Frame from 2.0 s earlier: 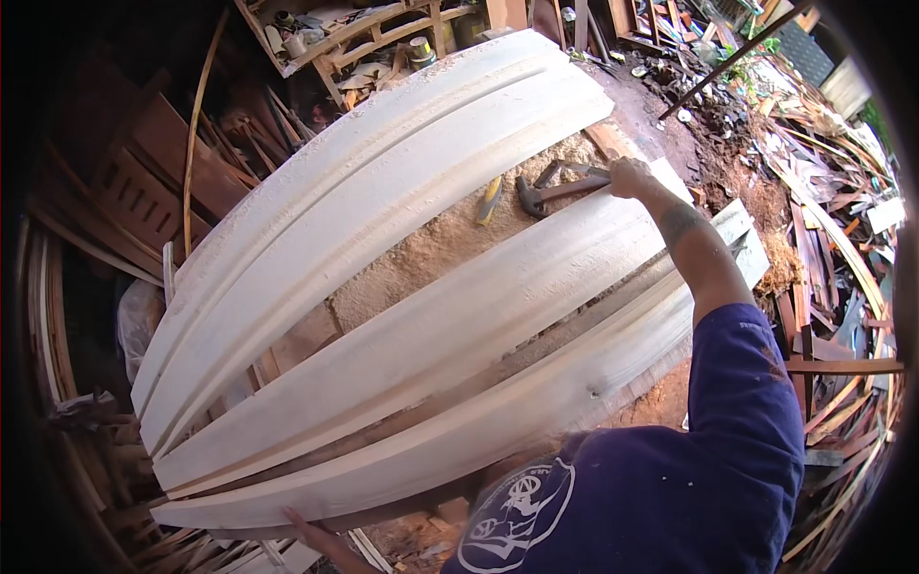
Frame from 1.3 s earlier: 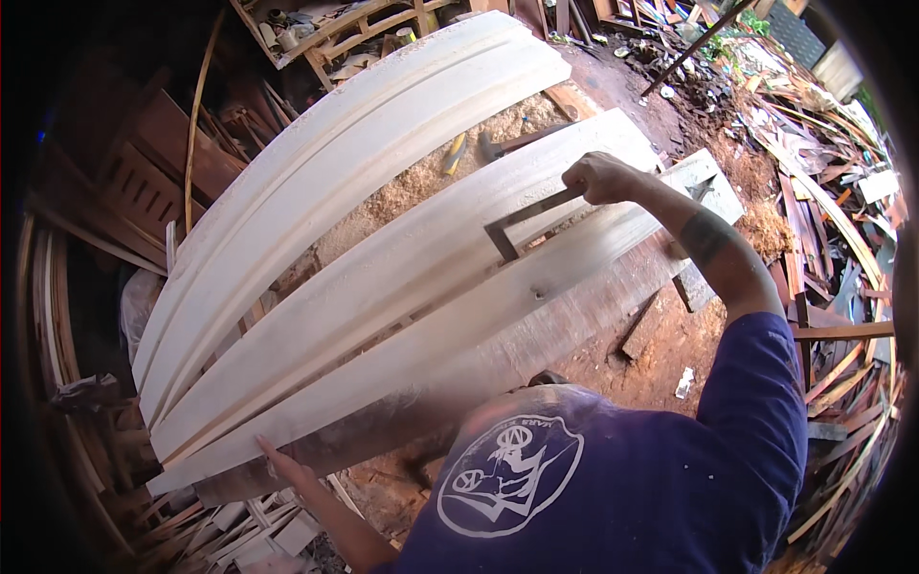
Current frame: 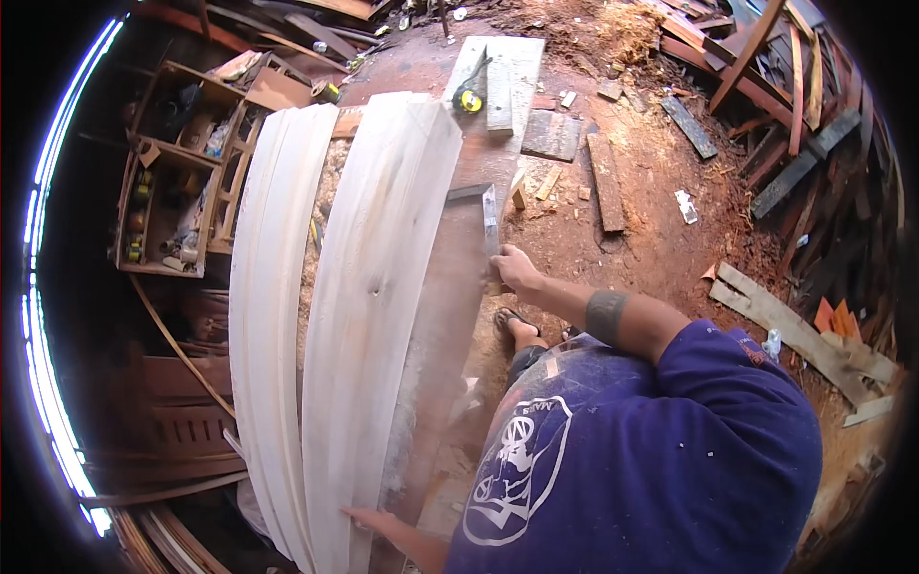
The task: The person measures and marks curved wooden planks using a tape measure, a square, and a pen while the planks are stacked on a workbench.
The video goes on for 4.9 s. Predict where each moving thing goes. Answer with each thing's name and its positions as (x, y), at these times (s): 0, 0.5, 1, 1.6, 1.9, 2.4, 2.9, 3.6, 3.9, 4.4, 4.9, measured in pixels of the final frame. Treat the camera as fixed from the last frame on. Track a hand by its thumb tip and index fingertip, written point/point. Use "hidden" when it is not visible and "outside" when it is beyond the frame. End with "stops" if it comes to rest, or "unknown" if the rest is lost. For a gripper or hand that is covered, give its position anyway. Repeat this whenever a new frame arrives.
metal try square: (488, 212) (546, 91) (490, 65) (487, 69) (487, 69) (487, 69) (487, 69) (487, 69) (487, 69) hidden hidden
pale rebated plank with knot and pencil marks: (376, 309) (367, 303) (394, 274) (396, 257) (381, 258) (278, 236) (252, 289) (282, 378) (288, 395) (302, 421) (336, 462)
left hand: (343, 505)/(363, 509) (359, 402)/(320, 413) (392, 348)/(347, 320) (399, 305)/(362, 286) (385, 305)/(358, 284) (260, 292)/(238, 275) (239, 268)/(216, 258) (262, 261)/(231, 256) (246, 270)/(233, 285) (527, 386)/(523, 392) (617, 444)/(622, 435)
right hand: (484, 261)/(482, 262) (561, 144)/(568, 141) (502, 86)/(519, 84) (432, 92)/(413, 117) (430, 80)/(420, 110) (281, 67)/(284, 69) (237, 132)/(245, 133) (260, 111)/(260, 111) (230, 210)/(221, 211) (247, 278)/(235, 273) (295, 419)/(279, 405)

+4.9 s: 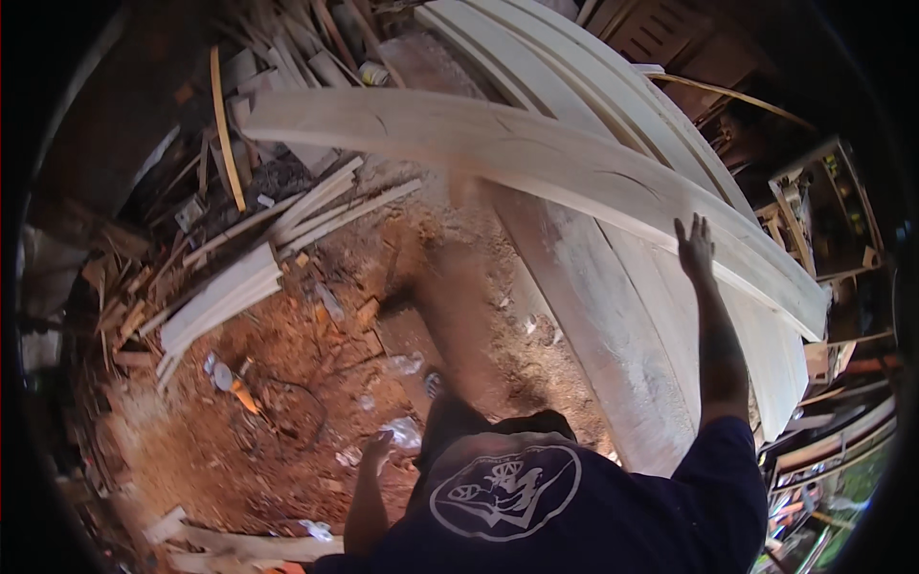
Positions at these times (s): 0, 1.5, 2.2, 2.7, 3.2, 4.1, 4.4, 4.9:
pale rebated plank with knot and pencil marks: (589, 175) (425, 173) (377, 127) (439, 62) (461, 53) (455, 37) (450, 33) (491, 23)
left hand: (392, 430)/(391, 432) (211, 162)/(221, 175) (261, 48)/(270, 61) outside/(333, 3) outside/(364, 6) outside outside outside
right hand: (679, 223)/(695, 215) (418, 214)/(404, 211) (359, 86)/(373, 91) (421, 28)/(413, 37) (452, 0)/(429, 14) outside outside outside

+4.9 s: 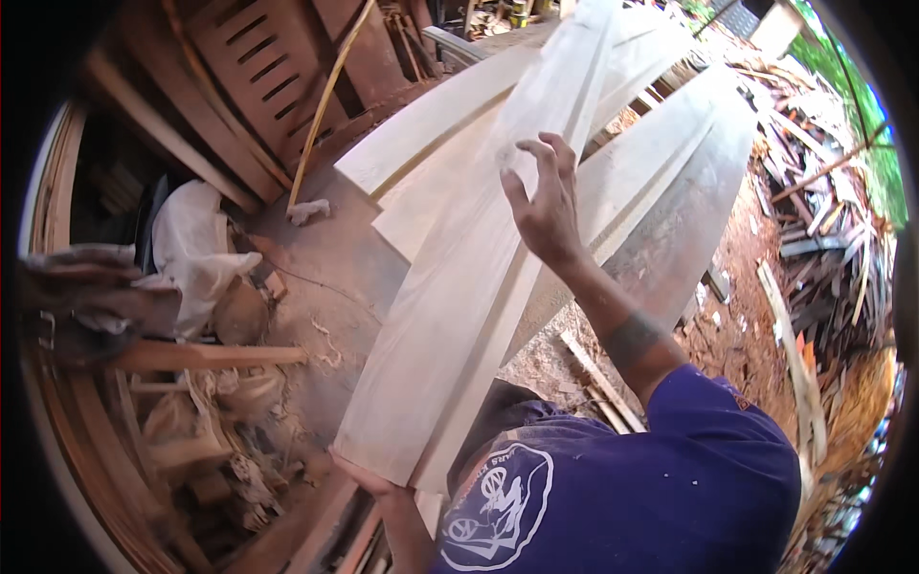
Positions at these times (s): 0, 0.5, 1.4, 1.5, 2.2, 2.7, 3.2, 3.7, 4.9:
pale rebated plank with knot and pencil marks: (503, 194) (497, 201) (402, 109) (403, 120) (387, 130) (387, 152) (405, 153) (412, 149) (465, 54)
left hand: (327, 453)/(349, 420) (332, 426)/(360, 399) (203, 278)/(235, 267) (211, 279)/(243, 269) (215, 290)/(244, 285) (264, 211)/(284, 229) (269, 211)/(280, 221) (288, 215)/(300, 188) (380, 113)/(406, 93)
right hand: (512, 171)/(524, 148) (485, 411)/(490, 417) (377, 170)/(380, 169) (369, 190)/(372, 189) (246, 282)/(239, 259) (247, 268)/(238, 252) (262, 263)/(277, 222) (283, 263)/(337, 252) (306, 295)/(325, 316)

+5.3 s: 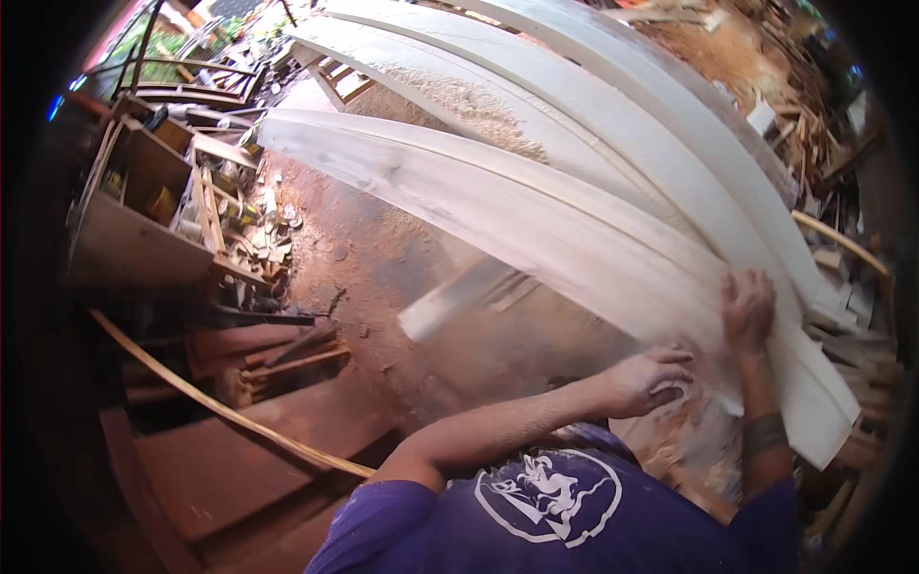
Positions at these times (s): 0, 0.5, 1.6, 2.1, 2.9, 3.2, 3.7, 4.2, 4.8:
pale rebated plank with knot and pencil marks: (553, 230) (490, 218) (468, 222) (362, 169) (322, 95) (330, 72) (317, 71) (329, 76) (369, 101)
left hand: (665, 398)/(679, 382) (322, 224)/(336, 225) (346, 165)/(363, 166) (333, 171)/(350, 167) (320, 103)/(335, 97) (330, 73)/(346, 68) (293, 56)/(302, 59) (304, 51)/(309, 57) (304, 42)/(313, 46)
right hand: (731, 275)/(743, 272) (762, 300)/(762, 294) (593, 218)/(612, 234) (596, 271)/(610, 246) (454, 166)/(482, 142) (420, 148)/(442, 129) (399, 150)/(418, 135) (404, 169)/(423, 150) (389, 142)/(414, 119)

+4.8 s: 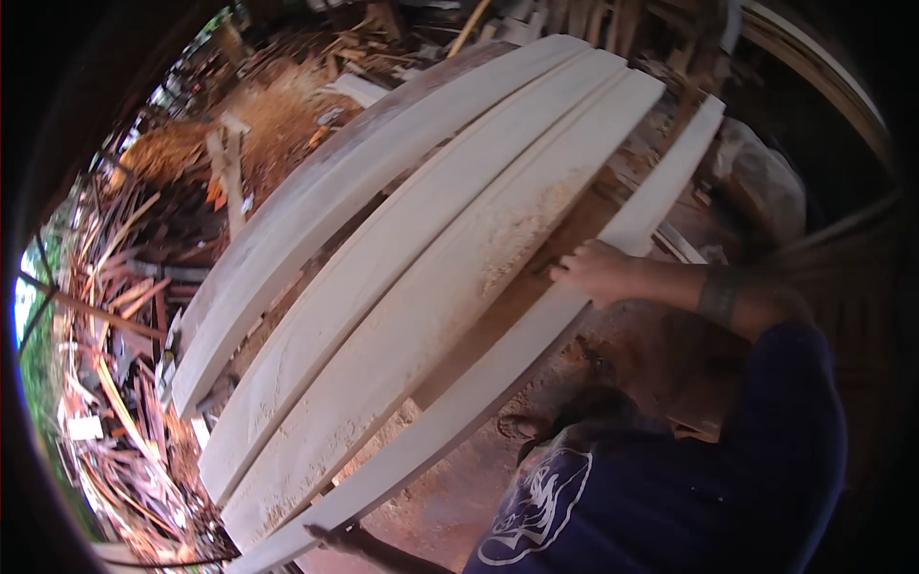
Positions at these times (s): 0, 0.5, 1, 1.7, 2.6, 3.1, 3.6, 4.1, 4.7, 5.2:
pale rebated plank with knot and pencil marks: (495, 370) (649, 179) stops
pale rebated plank with sawdust: (323, 194) (323, 194) (323, 194) (323, 194) (323, 194) (323, 194) (504, 53) (527, 22) outside (455, 31)
left hand: (303, 532)/(301, 524) (534, 413)/(534, 417) (736, 269)/(729, 268) (722, 108)/(717, 100) (659, 53)/(654, 58) (599, 30)/(596, 39) (589, 35)/(590, 44) (585, 37)/(581, 50) (513, 11)/(510, 23) (509, 34)/(513, 47)
right hand: (591, 297)/(561, 274) (714, 360)/(709, 352) (749, 309)/(747, 308) (739, 198)/(738, 200) (600, 74)/(603, 79) (546, 52)/(546, 62) (555, 54)/(552, 65) (555, 26)/(545, 34) (504, 1)/(493, 8) (491, 32)/(492, 39)

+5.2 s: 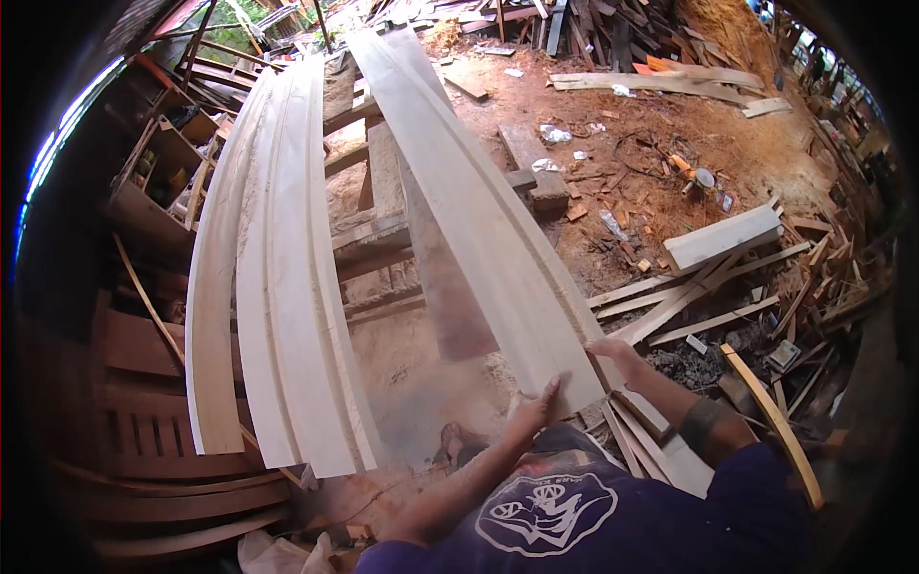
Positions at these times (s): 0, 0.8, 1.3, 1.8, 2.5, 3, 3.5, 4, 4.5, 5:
pale rebated plank with sawdust: (459, 194) (478, 228) (447, 231) (429, 179) (435, 59) (435, 59) (388, 62) (375, 44) (377, 47) (383, 46)
left hand: (562, 388)/(555, 391) (506, 344)/(514, 349) (481, 375)/(488, 388) (481, 392)/(487, 407) (531, 108)/(523, 105) (442, 71)/(429, 69) (421, 80)/(409, 84) (415, 97)/(413, 103) (402, 98)/(395, 106) (400, 100)/(393, 108)
right hand: (593, 354)/(585, 353) (692, 369)/(677, 382) (683, 196)/(684, 206) (738, 307)/(739, 309) (619, 119)/(620, 123) (520, 74)/(523, 79) (454, 37)/(460, 39) (358, 37)/(360, 34) (354, 42)/(356, 42) (363, 40)/(368, 39)

